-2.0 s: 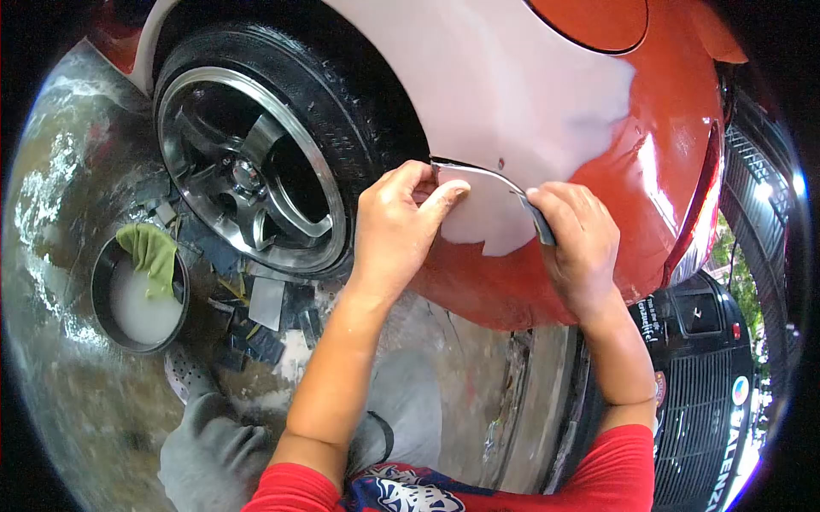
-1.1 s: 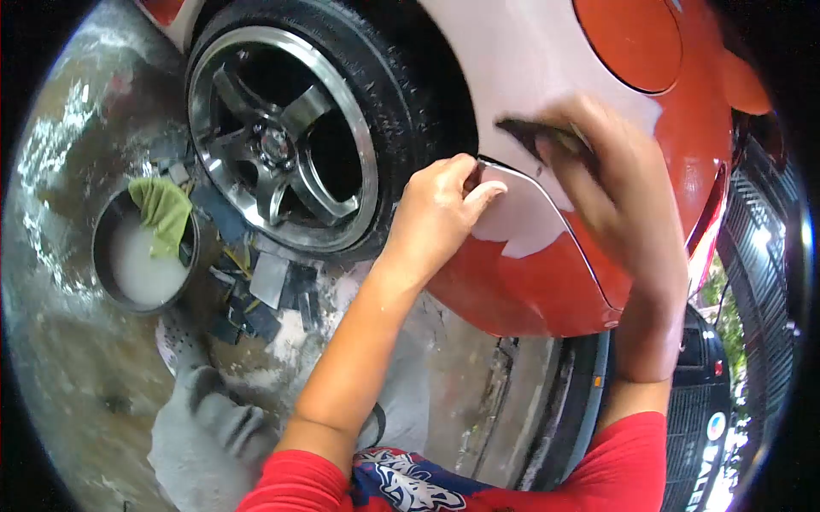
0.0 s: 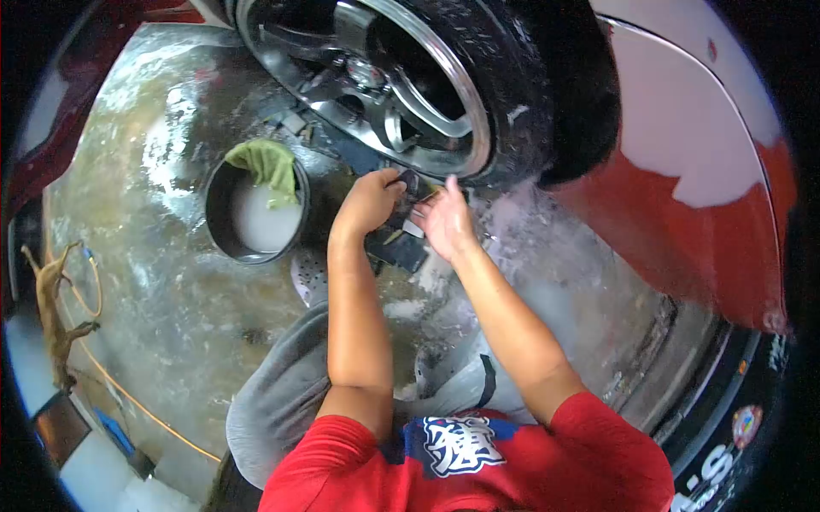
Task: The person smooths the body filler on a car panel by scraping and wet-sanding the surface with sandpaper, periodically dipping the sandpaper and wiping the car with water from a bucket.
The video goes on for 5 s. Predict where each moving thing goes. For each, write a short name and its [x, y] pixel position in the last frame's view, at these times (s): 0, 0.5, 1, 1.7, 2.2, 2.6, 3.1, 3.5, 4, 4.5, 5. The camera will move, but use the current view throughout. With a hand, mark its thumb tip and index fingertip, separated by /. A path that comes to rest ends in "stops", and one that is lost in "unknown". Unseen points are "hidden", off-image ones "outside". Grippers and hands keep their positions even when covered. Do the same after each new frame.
black folded sandpaper: [407, 192] [309, 192] [219, 198] hidden hidden hidden hidden hidden hidden [784, 274] [768, 236]
light gray rectangular scraper: [414, 225] [411, 202] [399, 268] hidden hidden hidden hidden hidden hidden hidden [774, 316]
left hand: [402, 187]/[399, 184] [257, 223]/[253, 223] [216, 196]/[216, 191] unknown
right hand: [444, 177]/[414, 181] [402, 212]/[437, 210] [398, 273]/[404, 258] unknown

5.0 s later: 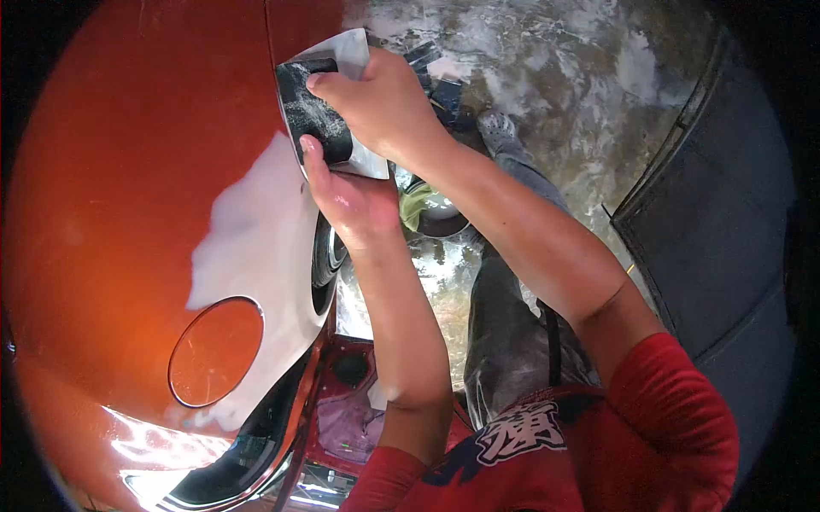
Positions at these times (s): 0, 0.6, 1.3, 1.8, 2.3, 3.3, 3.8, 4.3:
black folded sandpaper: [315, 111] [315, 135] [321, 165] [334, 204] [321, 127] [319, 187] [346, 163] [319, 128]
light gray rectangular scraper: [348, 90] [354, 152] [347, 139] [350, 193] [354, 103] [342, 168] [381, 151] [365, 146]
left hand: [299, 140]/[318, 107] [298, 164]/[314, 131] [308, 190]/[323, 152] [345, 232]/[360, 197] [308, 150]/[320, 116] [328, 216]/[340, 180] [335, 190]/[346, 151] [308, 151]/[317, 118]
right hand: [318, 81]/[325, 84] [310, 118]/[327, 116] [320, 149]/[330, 143] [344, 211]/[343, 199] [317, 102]/[329, 104] [329, 191]/[335, 184] [347, 147]/[350, 141] [319, 97]/[331, 112]

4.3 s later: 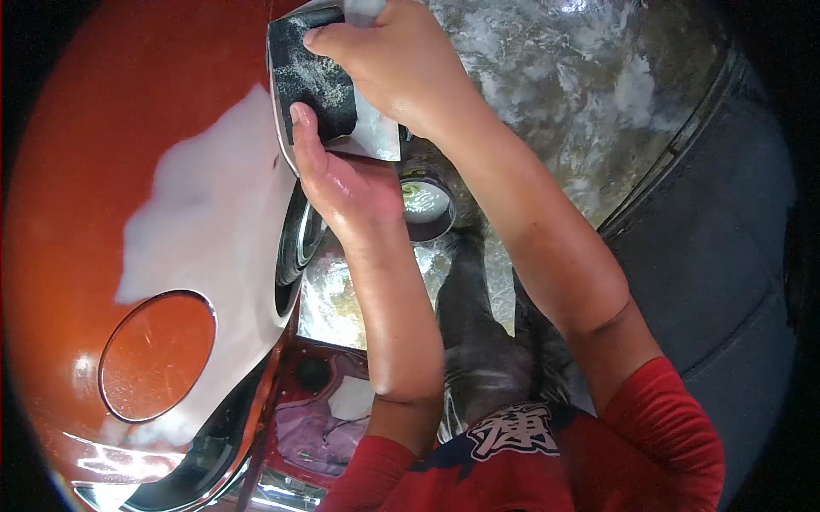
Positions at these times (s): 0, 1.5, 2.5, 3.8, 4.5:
black folded sandpaper: [314, 79] [449, 115] [322, 64] [358, 111] [542, 177]
light gray rectangular scraper: [366, 109] [467, 122] [381, 92] [399, 94] [560, 191]
left hand: [294, 106]/[311, 74] [402, 143]/[408, 138] [295, 94]/[313, 63] [319, 154]/[346, 115] [331, 45]/[348, 34]
right hand: [324, 36]/[333, 61] [458, 152]/[455, 108] [322, 15]/[322, 27] [367, 80]/[369, 86] [546, 152]/[544, 155]

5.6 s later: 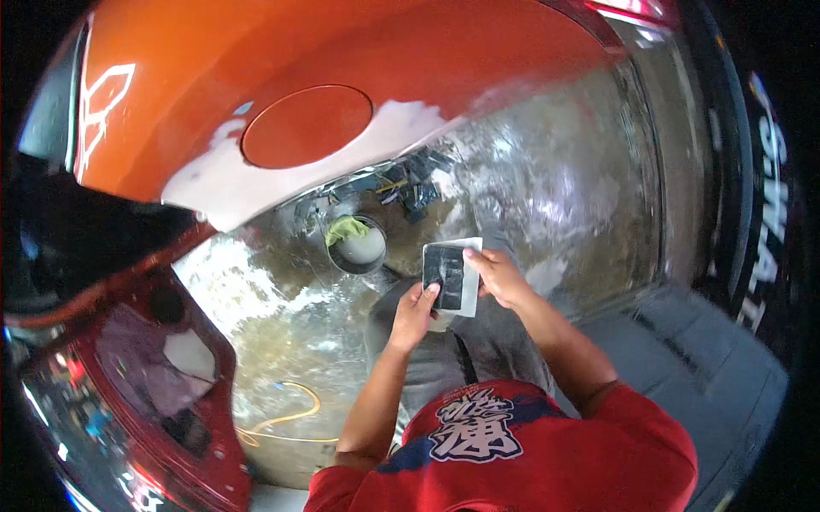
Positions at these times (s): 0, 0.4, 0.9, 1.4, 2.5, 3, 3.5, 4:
black folded sandpaper: [443, 275] [370, 274] hidden hidden [406, 184] [428, 188] [424, 174] [428, 170]
light gray rectangular scraper: [464, 278] [503, 180] [432, 172] stops
left hand: [435, 285]/[442, 291] [371, 281]/[366, 281] [365, 236]/[363, 236] [367, 234]/[364, 234] [409, 185]/[407, 173] [426, 190]/[424, 182] [416, 172]/[417, 171] [421, 173]/[419, 169]
right hand: [466, 249]/[460, 262] [495, 161]/[497, 166] [426, 204]/[429, 196] [399, 198]/[406, 182] [421, 184]/[406, 170] [428, 193]/[422, 189] [426, 183]/[426, 165] [431, 171]/[429, 163]

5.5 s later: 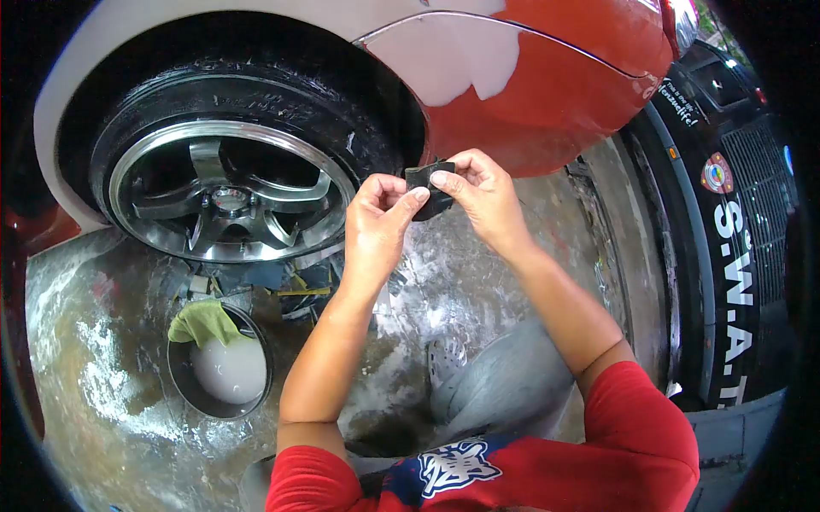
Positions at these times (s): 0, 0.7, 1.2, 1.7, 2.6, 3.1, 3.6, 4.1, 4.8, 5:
black folded sandpaper: [430, 188] [424, 174] [464, 186] [449, 148] [410, 33] [430, 30] [503, 29] [476, 27] [454, 25] [418, 33]
left hand: [425, 192]/[412, 195] [433, 199]/[416, 186] [445, 201]/[444, 195] [420, 148]/[420, 145] [385, 56]/[369, 51] [381, 62]/[369, 53] [383, 60]/[370, 54] [385, 62]/[369, 54] [392, 62]/[378, 58] [390, 57]/[374, 54]
right hand: [438, 176]/[440, 174] [444, 169]/[446, 167] [453, 176]/[449, 165] [440, 156]/[443, 143] [418, 24]/[401, 14] [427, 27]/[426, 10] [497, 26]/[475, 7] [477, 21]/[459, 5] [455, 18]/[446, 7] [441, 18]/[413, 6]

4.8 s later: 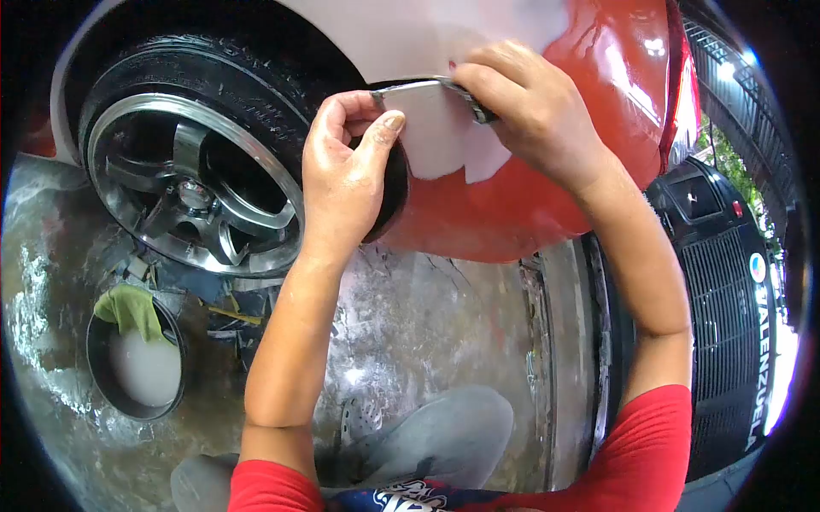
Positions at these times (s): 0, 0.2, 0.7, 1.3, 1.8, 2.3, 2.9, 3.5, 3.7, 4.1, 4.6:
black folded sandpaper: [473, 102] [437, 99] [501, 117] [472, 107] [453, 106] [526, 134] [494, 120] [505, 191] [433, 198] [260, 162] [108, 156]
left hand: [400, 119]/[388, 110] [400, 113]/[386, 104] [391, 112]/[381, 103] [395, 112]/[380, 105] [398, 111]/[381, 105] [394, 113]/[381, 105] [392, 114]/[378, 103] [388, 108]/[379, 100] [375, 142]/[373, 132] [170, 211]/[191, 162] [94, 170]/[117, 131]
right hand: [476, 96]/[473, 82] [463, 91]/[444, 71] [501, 104]/[490, 84] [462, 96]/[454, 77] [466, 97]/[444, 73] [514, 127]/[512, 106] [498, 116]/[491, 93] [506, 180]/[506, 161] [410, 199]/[434, 168] [224, 343]/[116, 173] [256, 195]/[229, 162]

